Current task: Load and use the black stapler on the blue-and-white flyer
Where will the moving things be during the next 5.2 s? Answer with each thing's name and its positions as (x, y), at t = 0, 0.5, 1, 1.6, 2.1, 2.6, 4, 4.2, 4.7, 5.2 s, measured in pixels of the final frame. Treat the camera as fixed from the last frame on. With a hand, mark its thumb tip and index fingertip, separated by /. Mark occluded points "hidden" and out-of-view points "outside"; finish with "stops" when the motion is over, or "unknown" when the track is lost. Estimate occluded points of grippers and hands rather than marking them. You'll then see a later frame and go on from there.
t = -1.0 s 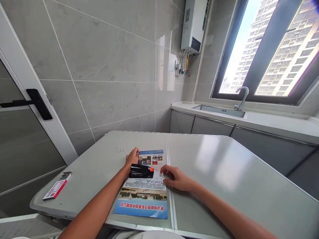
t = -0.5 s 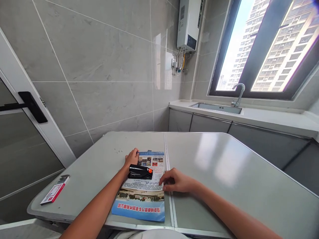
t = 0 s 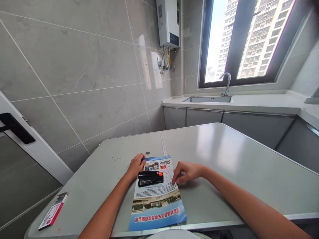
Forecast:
black stapler with orange button: (151, 178) (151, 178) (151, 178) (151, 178) (151, 178) (151, 178) (167, 165) stops
blue-and-white flyer: (156, 192) (159, 192) (160, 192) (172, 191) (172, 186) stops
left hand: (144, 161)/(145, 160) (143, 161)/(146, 163) (143, 162)/(148, 163) (152, 165)/(155, 164) (152, 171)/(158, 161) (151, 171)/(157, 162) (156, 171)/(158, 168) stops

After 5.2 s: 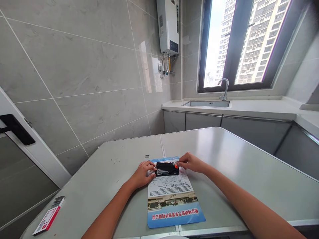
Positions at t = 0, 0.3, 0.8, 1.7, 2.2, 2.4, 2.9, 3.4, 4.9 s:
black stapler with orange button: (167, 169) (167, 169) (167, 169) (166, 165) (165, 169) (165, 165) (171, 158) (168, 171) (170, 173)
left hand: (156, 175)/(157, 173) (156, 175)/(157, 173) (156, 175)/(156, 172) (154, 164)/(153, 157) (154, 166)/(156, 165) (154, 165)/(155, 166) (150, 161)/(152, 160) (148, 158)/(151, 155) (143, 159)/(145, 158)
right hand: (176, 164)/(186, 170) (176, 165)/(186, 169) (173, 161)/(181, 167) (172, 168)/(166, 164) (171, 173)/(163, 175) (174, 167)/(164, 165) (173, 163)/(173, 161) (169, 177)/(170, 173) (184, 148)/(182, 148)

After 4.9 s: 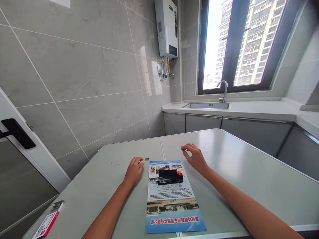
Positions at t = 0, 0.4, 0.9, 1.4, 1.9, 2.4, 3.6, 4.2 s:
small strip of staples: (147, 159) (148, 160) (145, 163) (149, 163) (150, 167) (152, 169) hidden hidden
small strip of staples: (182, 149) (188, 152) stops
left hand: (143, 162)/(144, 161) (146, 166)/(148, 161) (144, 163)/(145, 165) (150, 165)/(150, 164) (151, 167)/(151, 169) (153, 171)/(153, 171) (157, 181)/(160, 180) (156, 183)/(159, 180)
right hand: (184, 150)/(181, 151) (192, 154)/(188, 154) (189, 154)/(185, 153) (172, 170)/(168, 166) (171, 181)/(165, 171) stops

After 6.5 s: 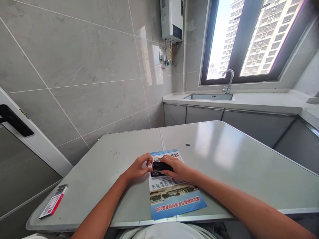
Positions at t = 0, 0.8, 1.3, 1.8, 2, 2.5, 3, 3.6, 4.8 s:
black stapler with orange button: (162, 168) (196, 166) (198, 166) (198, 166) (198, 166) (198, 166) (198, 166) (198, 166) (192, 165)
blue-and-white flyer: (172, 183) (202, 180) (202, 180) (202, 180) (202, 180) (202, 180) (202, 180) (202, 180) (199, 177)
small strip of staples: (187, 145) (187, 145) (187, 145) (187, 145) (187, 145) (188, 145) (167, 145) (154, 159) (145, 152)
left hand: (153, 168)/(150, 166) (151, 168)/(153, 170) (151, 168)/(153, 170) (151, 168)/(153, 171) (152, 168)/(153, 171) (152, 168)/(154, 170) (158, 161)/(159, 158) (157, 161)/(160, 160) (144, 155)/(146, 154)
right hand: (162, 172)/(160, 166) (201, 175)/(188, 162) (198, 145)/(202, 149) (197, 145)/(201, 149) (197, 145)/(200, 149) (190, 147)/(187, 148) (176, 153)/(169, 150) (169, 173)/(156, 165) (196, 172)/(182, 163)

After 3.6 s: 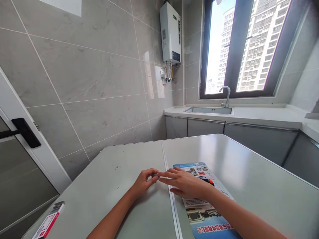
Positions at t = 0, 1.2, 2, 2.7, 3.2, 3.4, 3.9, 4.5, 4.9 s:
black stapler with orange button: (205, 181) (195, 182) (175, 186) (172, 189) (150, 191) stops
blue-and-white flyer: (204, 202) (203, 197) (185, 201) (179, 205) (175, 203) (169, 200) (155, 205) stops
small strip of staples: (156, 175) (147, 166) stops
left hand: (159, 177)/(161, 176) (145, 170)/(147, 168) (162, 178)/(165, 177) (156, 180)/(159, 173) (153, 177)/(150, 171) (148, 178)/(148, 168) (140, 175)/(143, 174) stops
right hand: (172, 191)/(157, 181) (201, 190)/(185, 180) (177, 193)/(168, 181) (181, 202)/(172, 188) (180, 172)/(182, 173) (178, 176)/(174, 169) (167, 170)/(165, 171) (165, 160)/(165, 164) (168, 162)/(168, 163)

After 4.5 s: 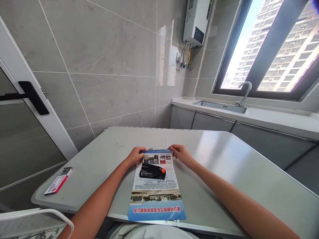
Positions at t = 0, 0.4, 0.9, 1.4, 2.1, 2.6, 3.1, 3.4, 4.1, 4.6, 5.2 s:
black stapler with orange button: (153, 171) (153, 171) (153, 171) (153, 171) (153, 171) (153, 171) (142, 172) (143, 170) (154, 163) stops
blue-and-white flyer: (157, 184) (156, 183) (156, 184) (152, 187) (143, 188) (145, 185) stops
left hand: (143, 156)/(147, 156) (143, 156)/(146, 156) (146, 153)/(146, 155) (142, 155)/(142, 156) (145, 156)/(147, 155) (146, 157)/(149, 155) (148, 158)/(148, 158) (148, 157)/(148, 157) (145, 149)/(146, 152) (143, 173)/(144, 163) (143, 171)/(143, 165)
right hand: (170, 147)/(169, 151) (172, 149)/(172, 150) (168, 170)/(166, 164) (171, 187)/(157, 175) (161, 181)/(158, 175) (163, 162)/(160, 158) (147, 172)/(146, 163) (146, 175)/(145, 168) (157, 165)/(156, 158) (166, 163)/(173, 169) (165, 163)/(174, 167)

